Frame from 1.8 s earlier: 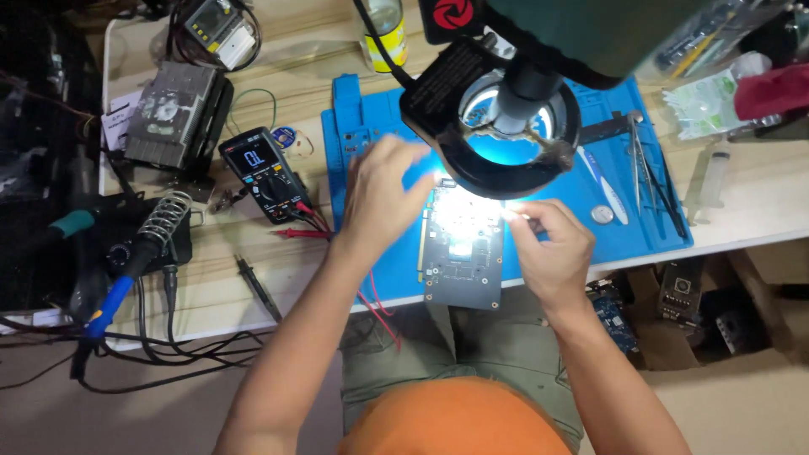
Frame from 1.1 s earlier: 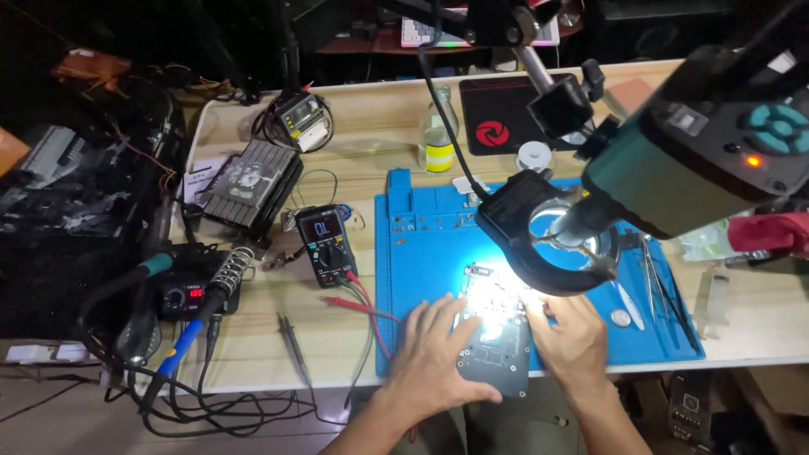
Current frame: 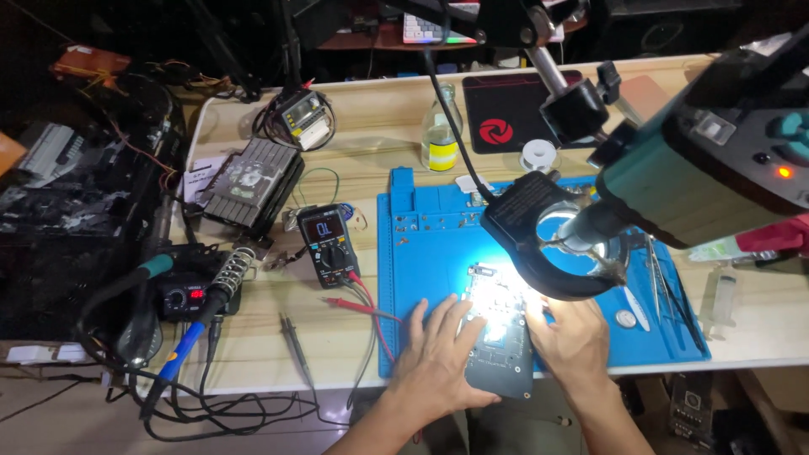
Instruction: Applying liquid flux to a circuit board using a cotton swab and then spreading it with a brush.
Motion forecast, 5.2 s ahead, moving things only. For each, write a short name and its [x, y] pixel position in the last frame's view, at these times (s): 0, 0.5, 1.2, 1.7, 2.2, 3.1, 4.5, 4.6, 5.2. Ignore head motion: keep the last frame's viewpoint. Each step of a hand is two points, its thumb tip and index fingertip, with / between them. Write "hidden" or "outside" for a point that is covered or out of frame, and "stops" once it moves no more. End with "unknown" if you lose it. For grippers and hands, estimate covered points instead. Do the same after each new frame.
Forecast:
white and blue toothbrush: [635, 305] [635, 305] [635, 305] [635, 305] [635, 305] [635, 305] [540, 295] [533, 300] [542, 304]
right hand: [531, 304]/[542, 314] [570, 301]/[575, 324] [724, 253]/[730, 255] outside outside [743, 287]/[757, 280] [565, 314]/[538, 288] [560, 320]/[530, 291] [574, 339]/[555, 310]

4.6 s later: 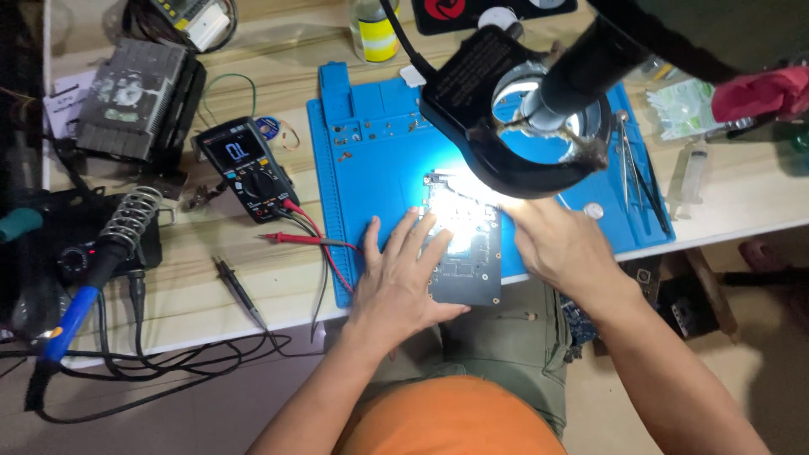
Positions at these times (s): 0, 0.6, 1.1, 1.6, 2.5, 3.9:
white and blue toothbrush: [496, 205] [505, 208] [494, 209] [497, 202] [496, 215] [514, 217]
right hand: [525, 223]/[492, 196] [540, 241]/[520, 213] [526, 238]/[506, 215] [540, 230]/[515, 204] [534, 242]/[511, 215] [549, 252]/[531, 217]

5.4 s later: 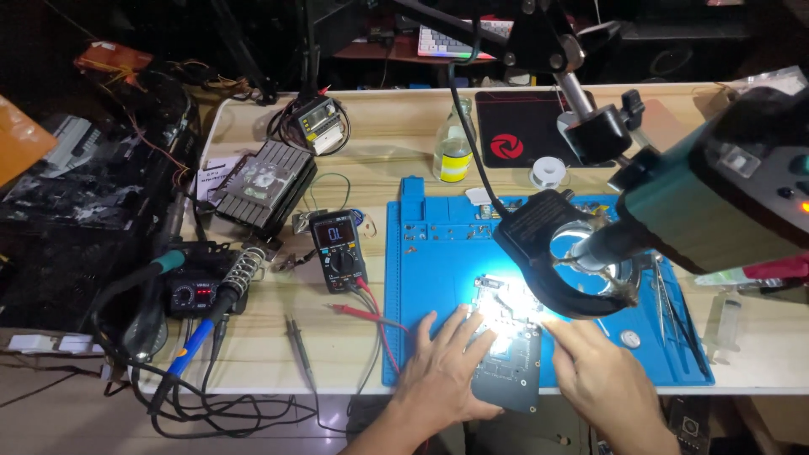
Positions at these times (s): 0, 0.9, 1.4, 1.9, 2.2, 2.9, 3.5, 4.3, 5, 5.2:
white and blue toothbrush: [533, 320] [545, 319] [591, 331] [587, 333] [584, 334] [581, 336] stops
right hand: [559, 344]/[544, 322] [567, 352]/[550, 323] [585, 322]/[583, 336] [580, 328]/[573, 317] [579, 331]/[573, 320] [576, 333]/[570, 321] [575, 335]/[570, 339] stops

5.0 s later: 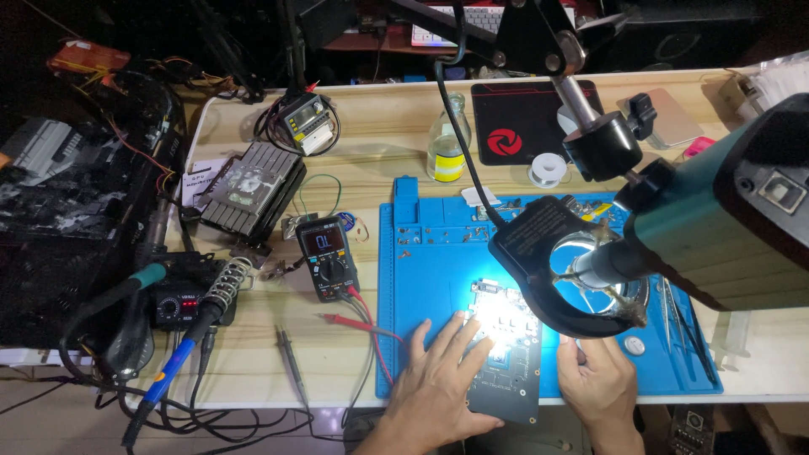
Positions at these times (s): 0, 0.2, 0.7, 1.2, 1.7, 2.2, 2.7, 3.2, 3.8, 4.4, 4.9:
white and blue toothbrush: [578, 344] [578, 344] [578, 344] [578, 344] [577, 345] [578, 344] [576, 343] [541, 337] [554, 337] [582, 327] [565, 308]
right hand: [573, 341]/[567, 340] [572, 342]/[568, 345] [573, 342]/[567, 339] [574, 342]/[570, 350] [573, 344]/[568, 346] [572, 342]/[567, 343] [572, 341]/[568, 347] [558, 361]/[549, 338] [572, 365]/[561, 341] [582, 336]/[578, 318] [577, 328]/[572, 318]

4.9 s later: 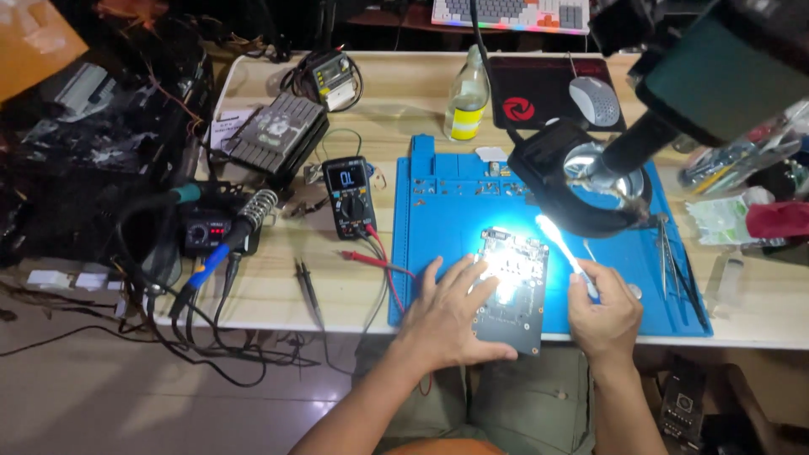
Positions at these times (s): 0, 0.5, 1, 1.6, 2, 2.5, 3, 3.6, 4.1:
white and blue toothbrush: [569, 255] [567, 258] [567, 259] [573, 257] [575, 257] [572, 258] [571, 256] [536, 269] [540, 279]
left hand: [515, 360]/[495, 283] [510, 353]/[490, 278] [512, 355]/[492, 280] [509, 356]/[491, 281] [502, 361]/[498, 284] [499, 353]/[499, 282] [493, 351]/[499, 279] [500, 353]/[500, 285] [503, 352]/[503, 285]
right hand: [579, 273]/[575, 264] [575, 271]/[573, 264] [572, 274]/[570, 266] [581, 275]/[580, 262] [584, 278]/[584, 266] [581, 279]/[581, 267] [582, 278]/[582, 265] [557, 283]/[549, 275] [559, 307]/[549, 285]

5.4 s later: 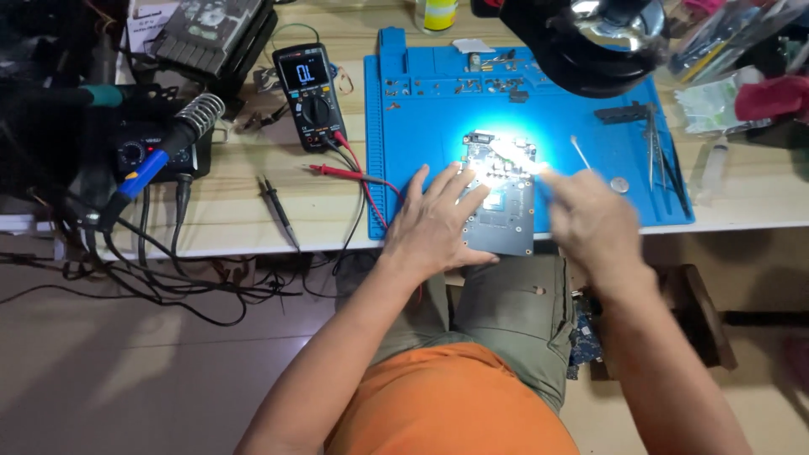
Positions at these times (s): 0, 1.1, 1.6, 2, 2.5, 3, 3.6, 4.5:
white and blue toothbrush: [530, 168] [601, 182] [568, 142] [576, 154] stops
right hand: [561, 193]/[537, 181] [624, 215]/[613, 179] [565, 173]/[565, 155] [534, 168]/[532, 163] [529, 171]/[527, 166] [533, 172]/[535, 163] [526, 178]/[528, 167] [522, 177]/[523, 167]

